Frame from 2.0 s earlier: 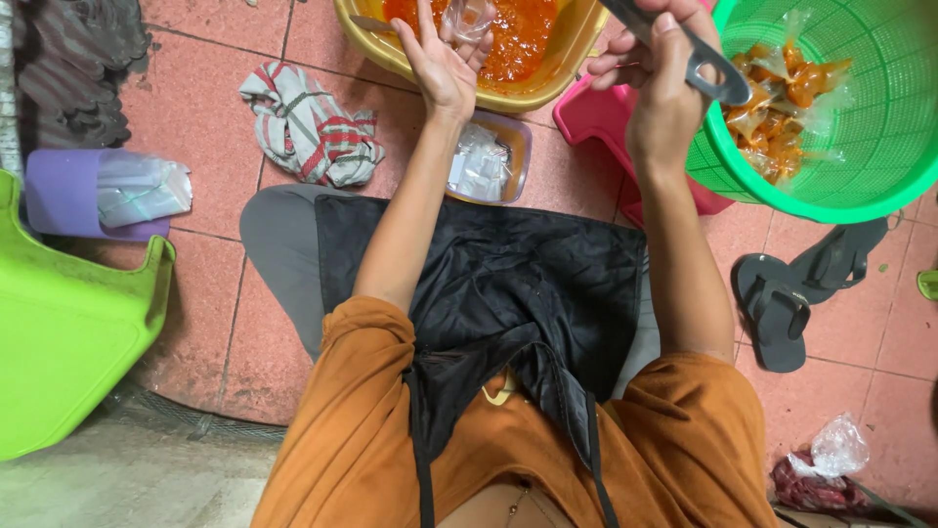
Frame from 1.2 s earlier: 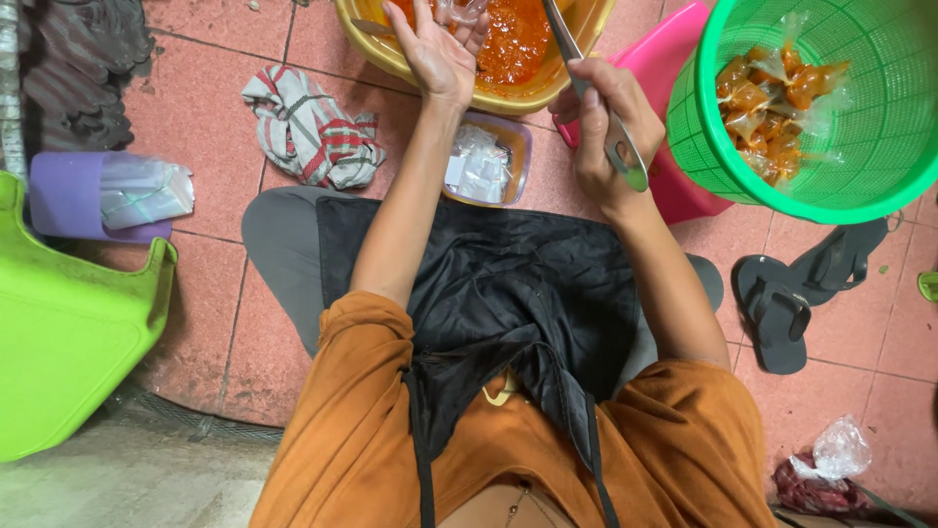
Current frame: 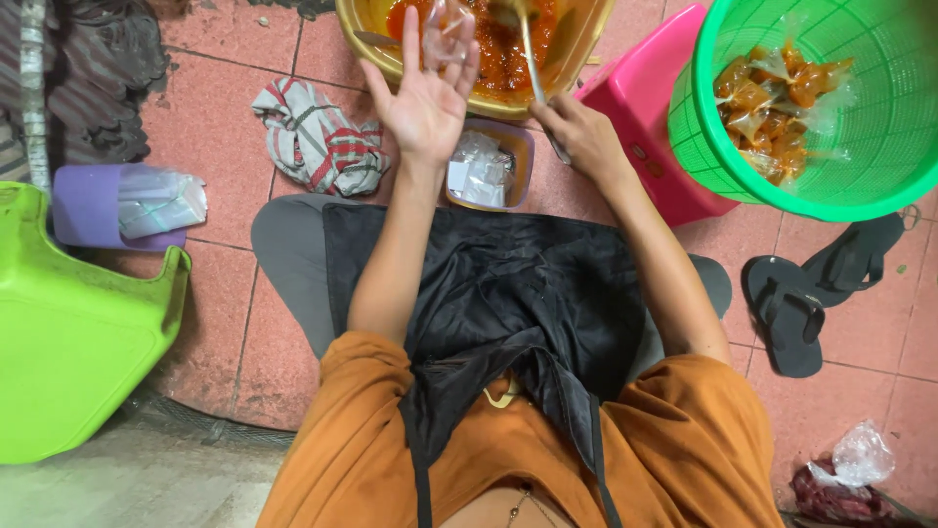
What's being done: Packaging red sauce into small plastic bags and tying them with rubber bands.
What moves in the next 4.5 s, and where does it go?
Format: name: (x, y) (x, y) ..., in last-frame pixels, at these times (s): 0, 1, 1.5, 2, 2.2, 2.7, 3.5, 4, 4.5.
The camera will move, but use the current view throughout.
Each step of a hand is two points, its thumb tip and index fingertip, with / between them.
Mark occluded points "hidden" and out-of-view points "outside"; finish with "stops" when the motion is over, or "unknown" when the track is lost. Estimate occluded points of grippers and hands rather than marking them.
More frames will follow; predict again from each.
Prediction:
metal ladle: (532, 70) (514, 108) stops
small clear plastic bag: (447, 35) (466, 145) (465, 123) (454, 107) (464, 99) (376, 133) (573, 186) (593, 206) (589, 196)
left hand: (355, 57)/(410, 2) (453, 147)/(450, 128) (451, 114)/(438, 88) (490, 122)/(493, 134) (489, 128)/(490, 133) (405, 135)/(419, 149) (573, 189)/(578, 179) (599, 195)/(613, 182) (577, 190)/(583, 181)
right hand: (546, 122)/(534, 106) (478, 136)/(479, 133) (473, 135)/(467, 106) (477, 126)/(463, 86) (485, 134)/(481, 113) (621, 160)/(623, 155) (580, 227)/(561, 223) (595, 209)/(602, 202) (591, 199)/(613, 181)

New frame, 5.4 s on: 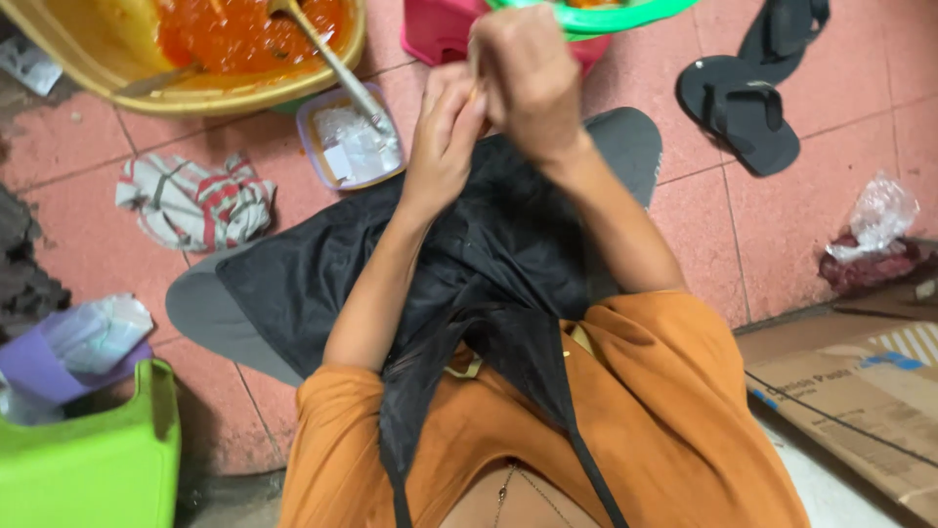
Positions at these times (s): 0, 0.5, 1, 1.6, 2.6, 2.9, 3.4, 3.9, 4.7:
small clear plastic bag: hidden hidden hidden (363, 130) (352, 154) (338, 147) (339, 163) (330, 171) (321, 175)
left hand: (473, 95)/(478, 80) (273, 151)/(278, 138) (383, 145)/(372, 96) (355, 143)/(354, 117) (345, 139)/(343, 154) (319, 146)/(306, 143) (310, 156)/(309, 146) (296, 164)/(281, 133) (311, 166)/(283, 127)
right hand: (487, 53)/(484, 32) (374, 169)/(375, 165) (383, 137)/(362, 123) (402, 133)/(350, 113) (346, 159)/(358, 152) (353, 142)/(360, 135) (348, 151)/(337, 129) (330, 145)/(329, 140) (322, 213)/(312, 184)

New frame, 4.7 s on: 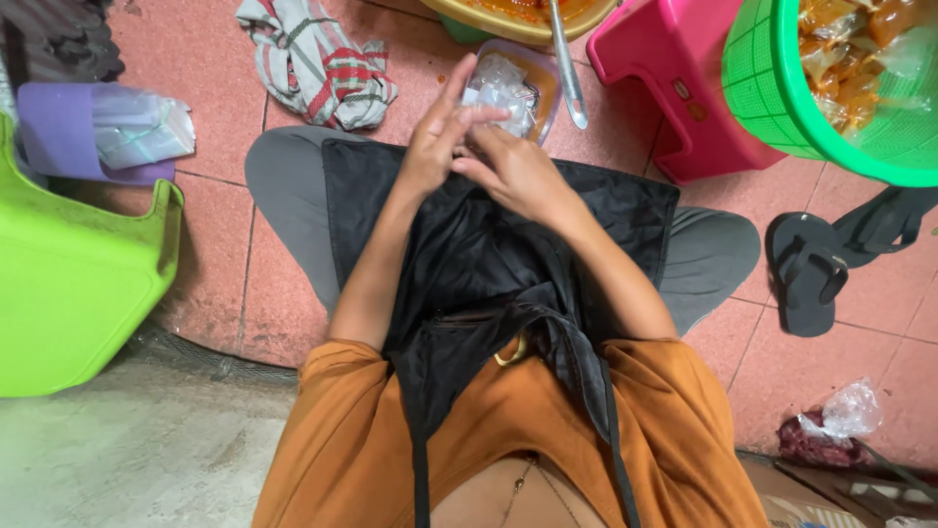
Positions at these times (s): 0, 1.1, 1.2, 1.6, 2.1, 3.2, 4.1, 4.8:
metal ladle: (561, 44) outside outside outside outside outside outside outside
small clear plastic bag: (472, 129) outside outside outside outside outside outside outside
left hand: (461, 113)/(457, 60) outside outside outside outside outside outside outside
right hand: (462, 168)/(465, 135) outside outside outside (669, 35)/(646, 13) outside outside (631, 55)/(612, 29)

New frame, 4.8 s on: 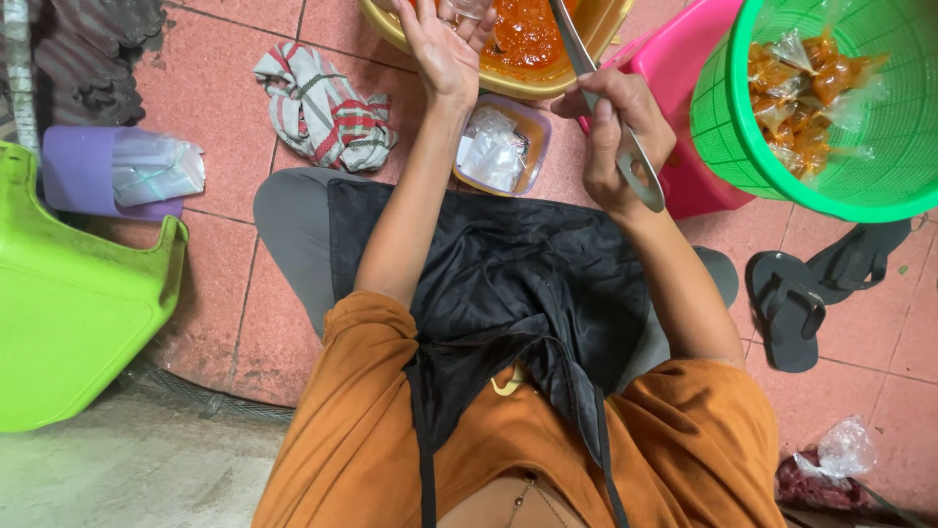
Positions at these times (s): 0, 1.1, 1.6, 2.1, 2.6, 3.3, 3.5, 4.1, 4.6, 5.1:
metal ladle: (575, 47) (553, 85) stops
small clear plastic bag: (463, 10) (440, 85) (501, 140) (480, 103) (477, 107) (495, 162) (514, 124) (495, 121) (497, 122) (517, 164)
left hand: (397, 2)/outside (397, 96)/(410, 63) (474, 149)/(478, 128) (481, 94)/(463, 65) (528, 76)/(514, 107) (500, 156)/(502, 165) (506, 115)/(521, 100) (487, 124)/(496, 104) (493, 134)/(489, 125) (516, 147)/(525, 143)
right hand: (608, 98)/(591, 77) (561, 95)/(556, 70) (516, 131)/(507, 125) (489, 132)/(492, 88) unknown

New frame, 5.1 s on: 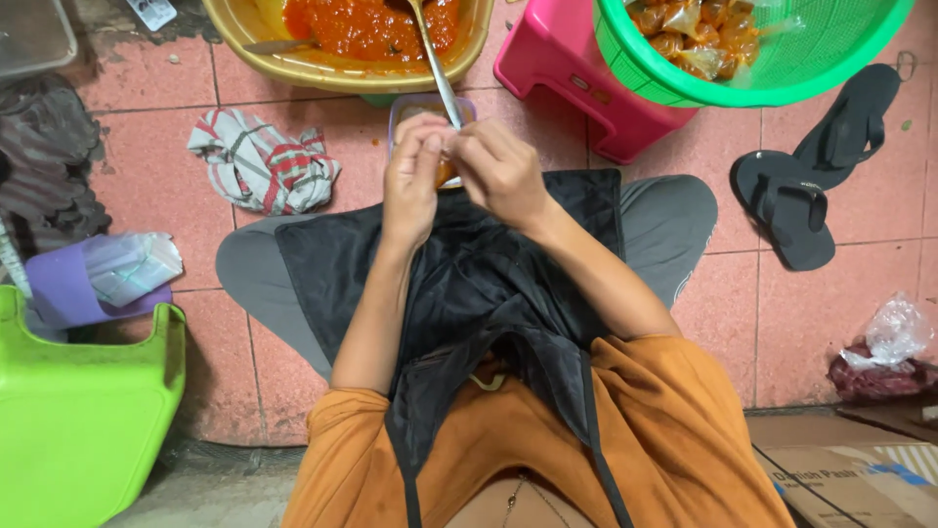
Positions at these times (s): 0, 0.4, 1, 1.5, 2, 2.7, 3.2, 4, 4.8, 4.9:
metal ladle: (435, 66) (435, 66) (435, 66) (435, 66) (435, 66) (435, 66) (435, 66) (435, 66) (435, 66) (397, 72)
small clear plastic bag: hidden hidden hidden (433, 196) (428, 208) (418, 174) (429, 180) (415, 198) (380, 163) (377, 140)
left hand: (441, 141)/(451, 134) (372, 140)/(378, 113) (379, 161)/(391, 148) (412, 185)/(411, 187) (416, 202)/(405, 209) (417, 180)/(402, 178) (411, 183)/(403, 170) (397, 178)/(387, 142) (346, 152)/(341, 117) (340, 137)/(337, 102)
right hand: (451, 153)/(456, 137) (648, 63)/(651, 48) (426, 186)/(418, 174) (455, 189)/(438, 169) (434, 205)/(445, 199) (429, 184)/(433, 172) (441, 179)/(445, 163) (422, 220)/(423, 190) (480, 106)/(469, 55) (453, 96)/(442, 67)

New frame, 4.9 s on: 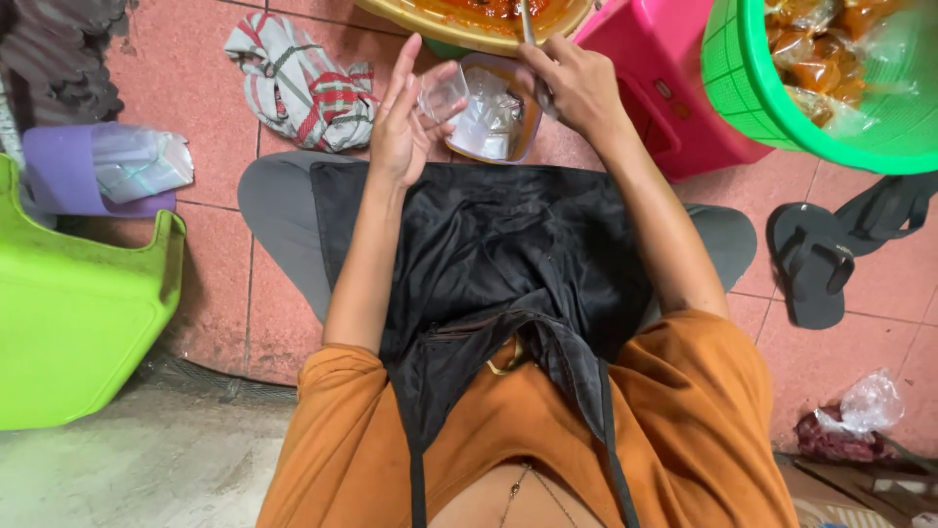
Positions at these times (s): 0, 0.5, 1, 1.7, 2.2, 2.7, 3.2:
metal ladle: (528, 29) outside outside outside (532, 29) outside outside
small clear plastic bag: (443, 92) (422, 11) outside outside outside outside outside
left hand: (408, 79)/(411, 39) (375, 5)/outside outside outside outside outside (347, 1)/outside
right hand: (534, 67)/(534, 33) outside outside (684, 11)/outside (582, 113)/(565, 93) (693, 12)/outside outside

